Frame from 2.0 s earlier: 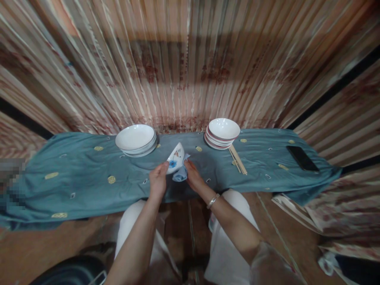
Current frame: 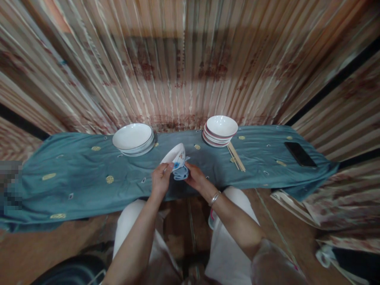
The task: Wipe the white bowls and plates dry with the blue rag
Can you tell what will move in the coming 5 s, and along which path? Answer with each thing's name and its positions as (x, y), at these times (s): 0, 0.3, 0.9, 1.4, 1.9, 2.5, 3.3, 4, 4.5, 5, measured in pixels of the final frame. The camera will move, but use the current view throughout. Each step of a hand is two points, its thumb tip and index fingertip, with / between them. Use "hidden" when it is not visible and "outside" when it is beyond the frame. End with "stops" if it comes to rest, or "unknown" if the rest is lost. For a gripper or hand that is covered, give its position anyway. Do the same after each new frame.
white bowl with blue flower pattern: (175, 156) (176, 156) (165, 156) (161, 158) (168, 157) (178, 161) (181, 159) (188, 162) (189, 166) (194, 164)
blue rag: (181, 171) (183, 172) (177, 170) (178, 160) (175, 157) (187, 161) (181, 176) (192, 183) (206, 179) (212, 174)
left hand: (173, 165)/(173, 170) (176, 165)/(176, 170) (153, 156)/(160, 154) (146, 157)/(154, 153) (159, 159)/(164, 158) (168, 161)/(172, 161) (172, 161)/(174, 166) (186, 168)/(185, 175) (198, 178)/(195, 182) (198, 177)/(187, 160)
right hand: (182, 160)/(179, 162) (184, 161)/(183, 162) (179, 173)/(173, 160) (183, 171)/(174, 157) (175, 170)/(165, 158) (188, 149)/(183, 144) (181, 160)/(173, 160) (189, 166)/(181, 170) (203, 163)/(201, 176) (205, 167)/(205, 170)

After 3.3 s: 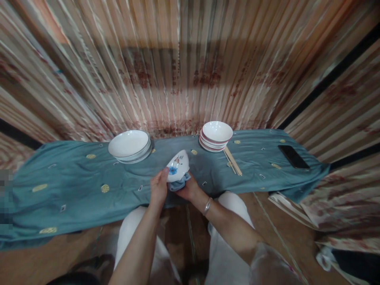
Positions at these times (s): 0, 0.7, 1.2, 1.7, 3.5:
white bowl with blue flower pattern: (178, 165) (185, 168) (187, 173) (192, 171) hidden
blue rag: (179, 183) (190, 190) (204, 185) (209, 179) (234, 146)
left hand: (169, 168)/(171, 172) (184, 174)/(183, 182) (196, 184)/(193, 188) (195, 183)/(184, 166) unknown
right hand: (178, 166)/(170, 166) (186, 172)/(178, 177) (201, 168)/(199, 182) (203, 172)/(202, 176) (238, 137)/(232, 141)

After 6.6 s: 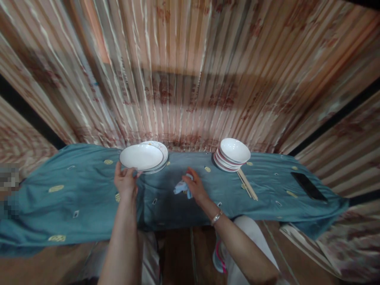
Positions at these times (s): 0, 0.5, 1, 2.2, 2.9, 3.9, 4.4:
blue rag: (183, 187) (216, 187) (194, 186) (202, 169) (198, 195) (198, 166) (206, 181)
white plate with thin dark rim: (141, 157) (180, 165) (198, 181) (204, 179) stops
left hand: (136, 167)/(121, 159) (164, 174)/(161, 165) (184, 187)/(182, 176) (188, 184)/(183, 175) (188, 182)/(184, 173) (191, 186)/(185, 175) (190, 186)/(184, 174)
right hand: (182, 176)/(185, 168) (220, 175)/(217, 171) (198, 186)/(195, 176) (200, 180)/(194, 174) (198, 198)/(196, 196) (198, 174)/(194, 168) (206, 188)/(203, 186)

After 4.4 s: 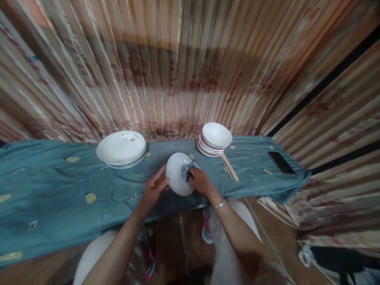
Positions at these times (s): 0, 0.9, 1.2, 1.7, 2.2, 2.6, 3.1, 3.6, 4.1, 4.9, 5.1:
blue rag: (189, 169) (170, 169) (175, 160) (188, 168) (181, 186) (172, 172) (177, 161) (188, 170) (179, 188) (168, 165) (169, 162)
right hand: (189, 177)/(186, 175) (169, 173)/(168, 170) (176, 164)/(173, 159) (190, 175)/(186, 171) (181, 189)/(181, 188) (174, 182)/(167, 177) (179, 170)/(175, 161) (189, 178)/(184, 171) (180, 191)/(178, 191) (170, 176)/(166, 163) (172, 170)/(169, 161)

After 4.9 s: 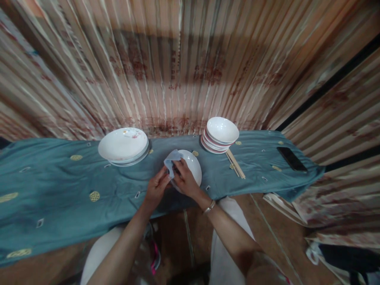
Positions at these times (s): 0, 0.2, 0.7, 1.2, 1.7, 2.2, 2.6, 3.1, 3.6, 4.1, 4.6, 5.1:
blue rag: (172, 162) (172, 159) (186, 157) (190, 174) (177, 180) (176, 166) (185, 157) (193, 164) (186, 184) (177, 179) (176, 166) (188, 159)
right hand: (173, 174)/(169, 160) (176, 167)/(172, 159) (187, 168)/(183, 157) (192, 180)/(189, 178) (178, 188)/(176, 187) (176, 174)/(171, 170) (185, 166)/(180, 156) (194, 174)/(189, 166) (187, 188)/(186, 188) (175, 184)/(173, 182) (177, 169)/(175, 162) (189, 166)/(186, 159)

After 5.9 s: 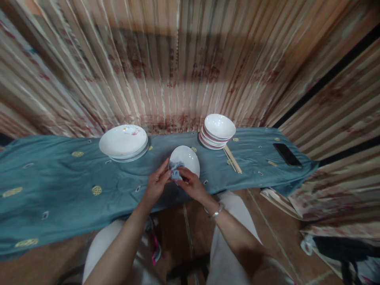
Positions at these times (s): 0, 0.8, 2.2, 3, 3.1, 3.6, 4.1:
blue rag: (176, 172) (187, 176) (171, 164) (193, 157) (193, 159) (200, 155) (204, 156)
white plate with thin dark rim: (185, 165) (183, 168) (195, 159) (181, 162) (180, 162) (182, 159) (187, 165)
left hand: (173, 170)/(169, 159) (171, 171)/(163, 159) (178, 165)/(175, 163) (166, 161)/(167, 162) (164, 161)/(165, 161) (164, 163)/(169, 160) (168, 157)/(168, 156)
right hand: (174, 179)/(171, 174) (187, 185)/(184, 184) (173, 165)/(171, 150) (196, 155)/(192, 145) (193, 157)/(189, 151) (200, 148)/(197, 147) (201, 149)/(197, 149)

